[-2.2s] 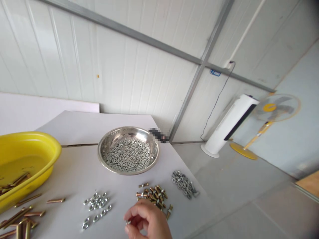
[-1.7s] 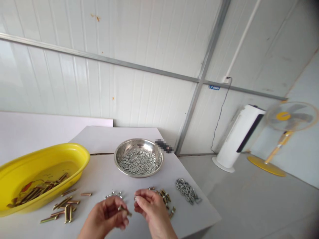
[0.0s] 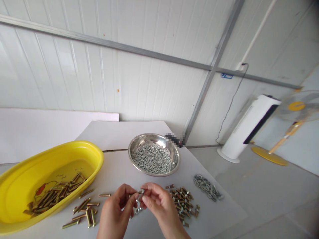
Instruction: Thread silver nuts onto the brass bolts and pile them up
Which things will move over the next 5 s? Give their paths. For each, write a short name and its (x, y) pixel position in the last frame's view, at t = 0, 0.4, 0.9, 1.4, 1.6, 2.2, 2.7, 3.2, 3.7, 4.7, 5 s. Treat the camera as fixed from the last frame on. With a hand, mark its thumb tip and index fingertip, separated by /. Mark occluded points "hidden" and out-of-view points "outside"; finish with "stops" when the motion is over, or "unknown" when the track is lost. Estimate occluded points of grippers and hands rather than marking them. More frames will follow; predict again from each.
brass bolt: (138, 195) (142, 204) (139, 198) (146, 206) (143, 202) (141, 197) (141, 198) (141, 198) (138, 199) (140, 198) (141, 202)
silver nut: (142, 193) (148, 204) (142, 197) (151, 205) (149, 199) (146, 195) (144, 198) stops
left hand: (139, 193)/(137, 200) (146, 202)/(142, 209) (141, 195)/(137, 204) (148, 204)/(146, 211) (146, 198)/(144, 206) (144, 194)/(142, 203) (142, 195)/(141, 204) (141, 193)/(139, 210) (143, 198)/(143, 203) (142, 195)/(141, 202) (143, 202)/(146, 205)
right hand: (144, 195)/(142, 189) (151, 189)/(154, 222) (148, 202)/(142, 196) (151, 191)/(154, 221) (155, 187)/(148, 212) (147, 196)/(146, 194) (153, 190)/(146, 207) (147, 202)/(141, 197) (144, 196)/(143, 204) (147, 200)/(143, 194) (146, 194)/(145, 208)

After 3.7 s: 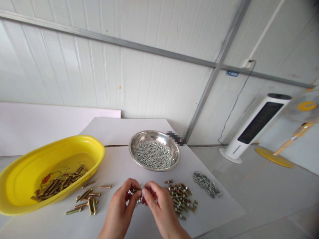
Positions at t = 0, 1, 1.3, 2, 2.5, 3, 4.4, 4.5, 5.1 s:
brass bolt: (137, 191) (139, 189) (140, 193) (140, 192) (139, 188) (143, 194) (141, 191) (145, 196) (138, 188)
silver nut: (143, 191) (143, 189) (143, 190) (142, 192) (141, 188) (146, 194) (143, 192) (148, 196) (142, 188)
left hand: (142, 190)/(142, 194) (141, 187)/(140, 194) (142, 194)/(145, 196) (141, 187)/(139, 202) (137, 183)/(136, 200) (144, 193)/(142, 205) (141, 192)/(141, 203) (143, 195)/(143, 205) (136, 182)/(135, 199)
right hand: (143, 188)/(142, 195) (146, 192)/(142, 186) (145, 186)/(143, 199) (144, 187)/(144, 201) (142, 197)/(142, 184) (147, 186)/(146, 201) (145, 188)/(143, 199) (149, 184)/(148, 208) (146, 197)/(142, 183)

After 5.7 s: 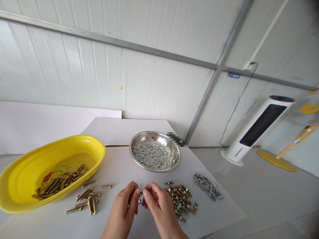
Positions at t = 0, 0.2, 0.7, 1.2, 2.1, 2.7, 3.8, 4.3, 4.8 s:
brass bolt: (141, 191) (145, 197) (139, 189) (141, 188) (139, 186) (139, 187) stops
silver nut: (146, 194) (148, 197) (141, 189) (143, 188) (140, 186) (143, 188) stops
left hand: (142, 189)/(140, 203) (144, 196)/(145, 206) (136, 184)/(135, 200) (140, 193)/(142, 192) (139, 186)/(138, 189) (141, 190)/(142, 192) stops
right hand: (143, 190)/(143, 198) (149, 184)/(150, 209) (144, 194)/(144, 180) (144, 190)/(143, 186) (144, 194)/(145, 180) (144, 188)/(143, 189) (144, 190)/(144, 193) (153, 181)/(145, 190) (143, 189)/(142, 189)

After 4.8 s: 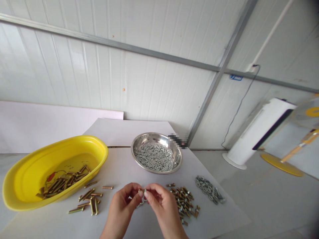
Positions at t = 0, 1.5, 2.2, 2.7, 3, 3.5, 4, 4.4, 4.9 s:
brass bolt: (142, 191) (179, 187) hidden hidden hidden hidden hidden hidden hidden
silver nut: (145, 191) (180, 187) hidden hidden hidden hidden hidden hidden hidden
brass bolt: (108, 187) (108, 187) (108, 187) (110, 188) (111, 187) (122, 189) (132, 190) (135, 190) (140, 191)
silver nut: hidden (147, 200) (147, 200) (147, 200) (147, 200) (146, 201) (137, 200) (140, 195) (146, 193)
left hand: (144, 191)/(144, 194) (121, 180)/(120, 179) (108, 181)/(108, 179) (111, 187)/(114, 191) (112, 185)/(112, 191) (124, 185)/(122, 189) (128, 182)/(129, 188) (133, 186)/(132, 187) (136, 192)/(136, 189)
right hand: (146, 190)/(144, 191) (180, 185)/(178, 187) (177, 187)/(174, 183) (158, 203)/(152, 199) (154, 203)/(147, 198) (149, 202)/(144, 200) (138, 199)/(136, 194) (141, 197)/(141, 190) (145, 195)/(145, 188)

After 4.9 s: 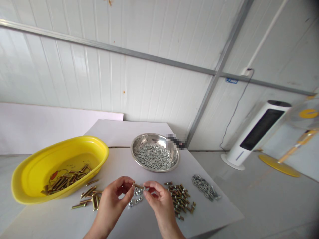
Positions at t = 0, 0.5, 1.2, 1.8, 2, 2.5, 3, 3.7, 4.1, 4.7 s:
brass bolt: (139, 187) (140, 190) (141, 192) (142, 196) (140, 191) (142, 192) (140, 189) (142, 190) (141, 189) (146, 197)
silver nut: (145, 188) (145, 190) (145, 191) (147, 196) (146, 190) (147, 191) (144, 189) (146, 190) (144, 189) (150, 197)
left hand: (135, 187)/(135, 185) (136, 191)/(133, 200) (138, 192)/(134, 205) (138, 196)/(140, 198) (138, 191)/(137, 196) (141, 191)/(139, 201) (138, 186)/(137, 199) (140, 188)/(139, 200) (138, 185)/(138, 199) (146, 194)/(143, 207)
right hand: (143, 191)/(143, 184) (145, 191)/(144, 186) (145, 193)/(144, 188) (149, 186)/(144, 210) (152, 183)/(144, 191) (147, 188)/(146, 190) (144, 193)/(144, 185) (152, 183)/(145, 195) (149, 194)/(145, 188) (149, 187)/(150, 211)

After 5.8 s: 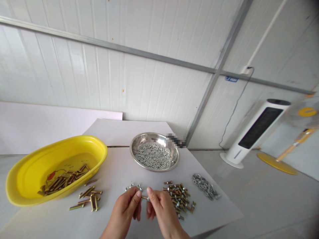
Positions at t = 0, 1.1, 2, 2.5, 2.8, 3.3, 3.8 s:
brass bolt: (145, 198) (145, 196) (141, 193) stops
silver nut: (149, 199) (149, 196) (144, 192) stops
left hand: (143, 190)/(142, 205) (144, 191)/(142, 204) (140, 187)/(139, 202) (139, 187)/(139, 203) (140, 188)/(138, 203) (144, 192)/(141, 204) (141, 194)/(140, 199)
right hand: (147, 187)/(149, 212) (150, 186)/(151, 209) (143, 194)/(142, 200) (144, 195)/(145, 181) (144, 197)/(141, 192) (145, 188)/(144, 193) (143, 190)/(142, 190)

